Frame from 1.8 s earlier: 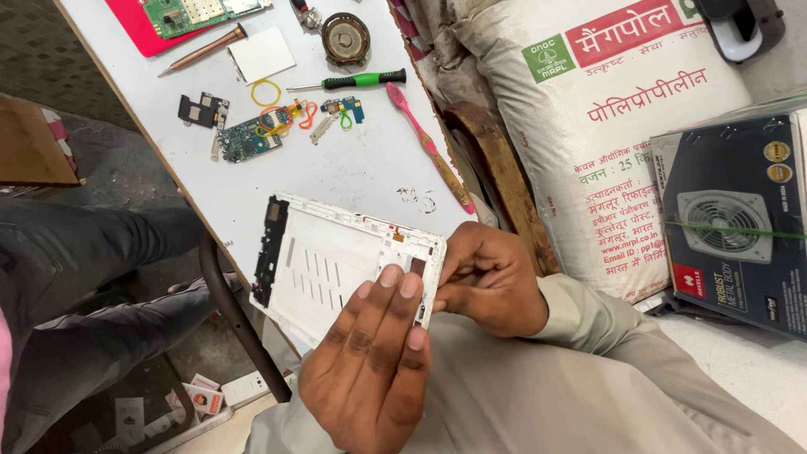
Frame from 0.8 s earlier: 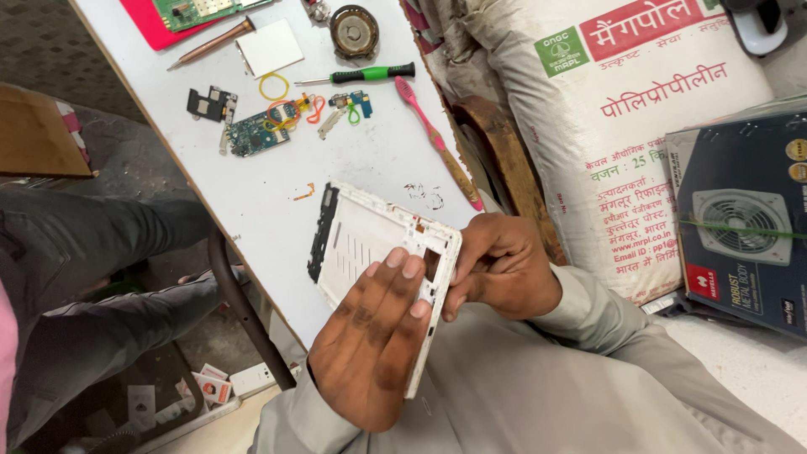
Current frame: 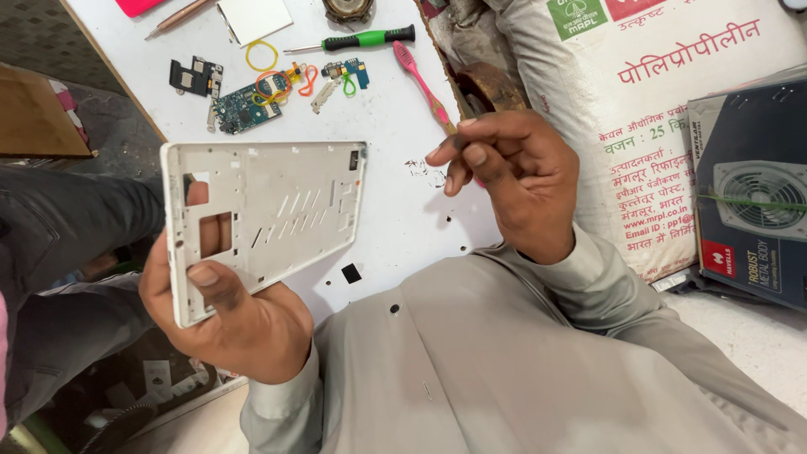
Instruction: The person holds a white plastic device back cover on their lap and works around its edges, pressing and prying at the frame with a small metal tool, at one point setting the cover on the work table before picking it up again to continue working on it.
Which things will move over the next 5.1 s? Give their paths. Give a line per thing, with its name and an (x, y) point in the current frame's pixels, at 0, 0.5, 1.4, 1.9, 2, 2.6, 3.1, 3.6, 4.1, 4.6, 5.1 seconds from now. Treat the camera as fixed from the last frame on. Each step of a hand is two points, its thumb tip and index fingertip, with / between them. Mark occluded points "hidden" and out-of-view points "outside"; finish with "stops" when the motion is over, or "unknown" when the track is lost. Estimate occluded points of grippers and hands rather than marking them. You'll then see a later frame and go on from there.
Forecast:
white plastic device back cover: (271, 221) (313, 197) (343, 229) (348, 232) (348, 232) (351, 230) (351, 230) (353, 231) (354, 233) stops
small flat metal pry blade: (448, 136) (397, 162) (340, 169) (350, 173) (355, 173) (360, 172) (359, 173) (361, 178) (364, 183) (365, 191) (365, 195)
left hand: (197, 271)/(183, 229) (211, 230)/(232, 163) (282, 253)/(291, 192) (303, 254)/(301, 196) (305, 256)/(304, 197) (309, 251)/(311, 194) (313, 247)/(314, 195) (316, 249)/(317, 198) (316, 248)/(320, 199) (324, 258)/(323, 207) (323, 259)/(321, 212)
right hand: (479, 152)/(469, 131) (413, 170)/(398, 164) (361, 178)/(358, 155) (370, 181)/(364, 171) (374, 179)/(370, 168) (383, 174)/(377, 164) (386, 174)/(378, 165) (381, 180)/(377, 173) (383, 183)/(379, 175) (393, 192)/(386, 181) (389, 193)/(382, 187)

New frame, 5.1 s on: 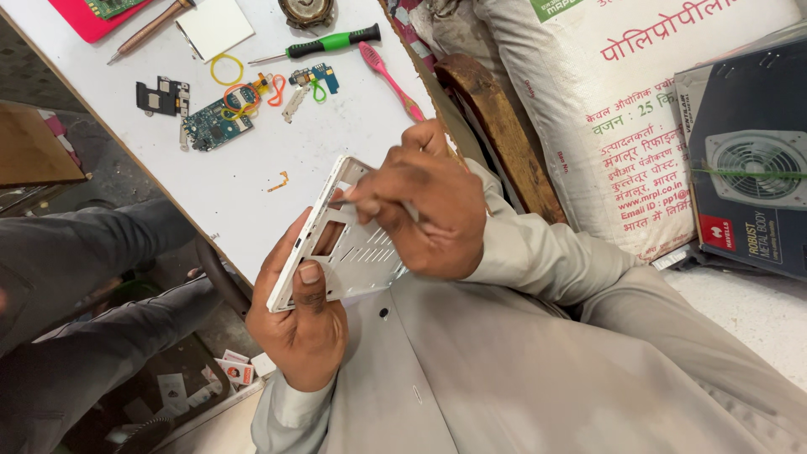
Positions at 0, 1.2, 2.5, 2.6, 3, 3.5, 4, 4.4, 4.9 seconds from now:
small flat metal pry blade: (343, 202) (342, 203) (339, 219) (335, 222) (339, 217) (346, 203) (336, 195) (330, 213) (330, 211)
right hand: (368, 197)/(360, 192) (364, 204)/(359, 194) (361, 222)/(353, 214) (366, 222)/(347, 218) (367, 220)/(353, 211) (361, 212)/(359, 202) (352, 205)/(347, 193) (350, 224)/(340, 208) (352, 218)/(339, 205)

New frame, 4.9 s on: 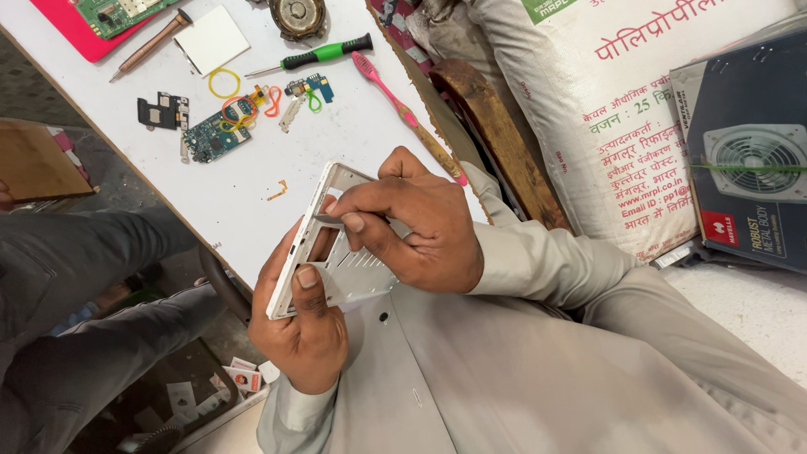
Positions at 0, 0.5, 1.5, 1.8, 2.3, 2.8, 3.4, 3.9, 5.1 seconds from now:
small flat metal pry blade: (328, 218) (327, 219) (333, 215) (327, 222) (327, 221) (327, 220) (326, 222) (325, 221) (349, 193)
right hand: (350, 224)/(337, 211) (347, 223)/(338, 214) (354, 220)/(339, 211) (348, 228)/(337, 216) (345, 226)/(338, 216) (346, 225)/(341, 218) (350, 228)/(340, 217) (351, 229)/(339, 217) (370, 197)/(360, 184)

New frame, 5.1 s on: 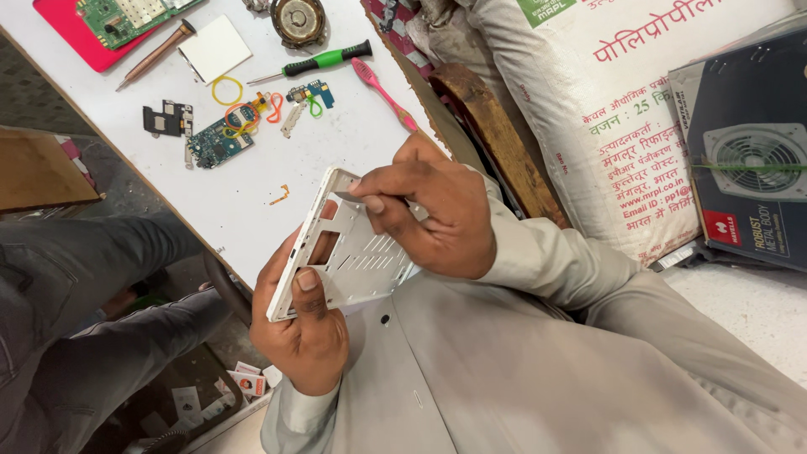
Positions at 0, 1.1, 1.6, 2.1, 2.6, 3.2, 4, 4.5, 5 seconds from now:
white plastic device back cover: (339, 251) (343, 262) (348, 264) stops
small flat metal pry blade: (351, 197) (363, 216) (369, 218) (371, 233) (375, 225) (368, 223) (370, 229) (369, 225) (371, 221)
left hand: (304, 273)/(299, 228) (311, 286)/(298, 255) (321, 293)/(309, 260) stops
right hand: (371, 200)/(361, 187) (374, 229)/(380, 222) (385, 223)/(386, 218) (383, 236)/(386, 240) (390, 231)/(396, 221) (382, 229)/(388, 225) (387, 232)/(389, 224) (386, 227)/(391, 226) (387, 225)/(393, 220)

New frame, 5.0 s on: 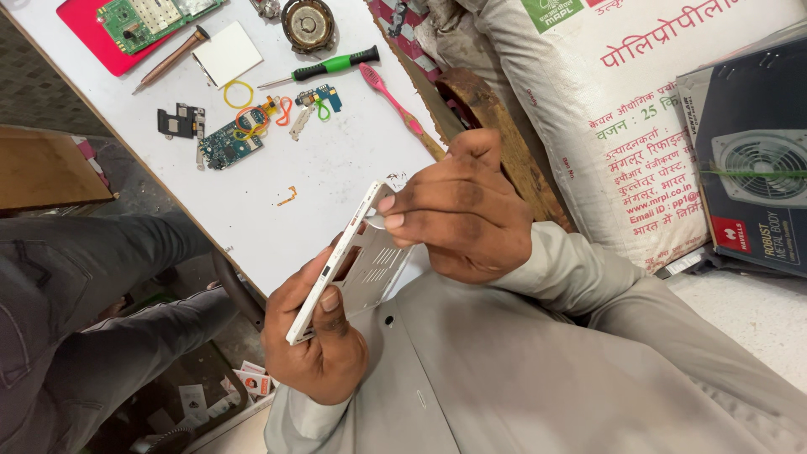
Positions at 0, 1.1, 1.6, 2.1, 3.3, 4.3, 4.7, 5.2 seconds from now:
small flat metal pry blade: (376, 222) (370, 231) (369, 237) (369, 227) (369, 210) (369, 223) (371, 214) (361, 224)
right hand: (391, 227)/(397, 222) (383, 238)/(389, 230) (385, 243)/(388, 236) (388, 233)/(392, 223) (383, 228)/(390, 201) (379, 236)/(387, 213) stops

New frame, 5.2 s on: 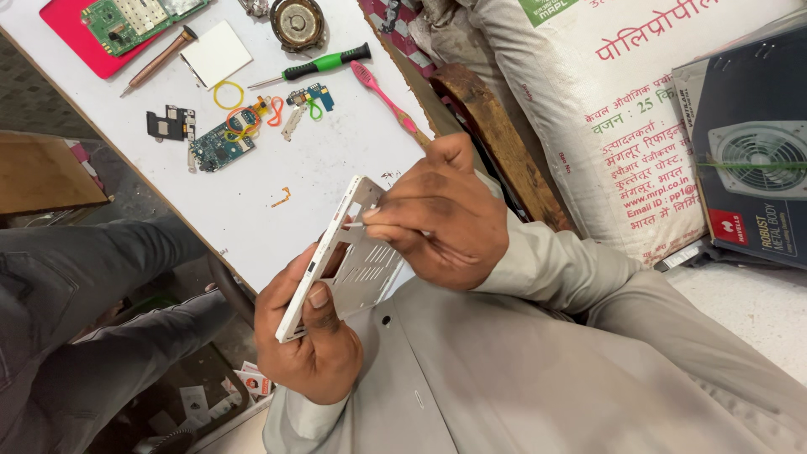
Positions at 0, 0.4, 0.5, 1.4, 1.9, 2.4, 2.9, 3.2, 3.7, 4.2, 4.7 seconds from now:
white plastic device back cover: (349, 259) (348, 259) (349, 260) (326, 244) (333, 250) (334, 252) stops
small flat metal pry blade: (356, 224) (362, 212) (372, 203) (357, 187) (335, 195) stops
left hand: (315, 288)/(306, 256) (315, 286)/(304, 252) (315, 287)/(307, 251) (260, 273)/(267, 244) (280, 285)/(278, 253) (290, 283)/(279, 240) (290, 281)/(284, 236) (290, 282)/(285, 235) (290, 287)/(284, 241) (295, 284)/(289, 239) (299, 280)/(296, 232)
right hand: (373, 233)/(377, 214) (378, 223)/(376, 206) (381, 208)/(388, 191) (393, 194)/(370, 173) (368, 200)/(356, 179) (363, 213)/(345, 193) (365, 202)/(348, 186) (368, 203)/(351, 190) (364, 204)/(351, 191) (363, 203)/(348, 188) (366, 197)/(352, 189)

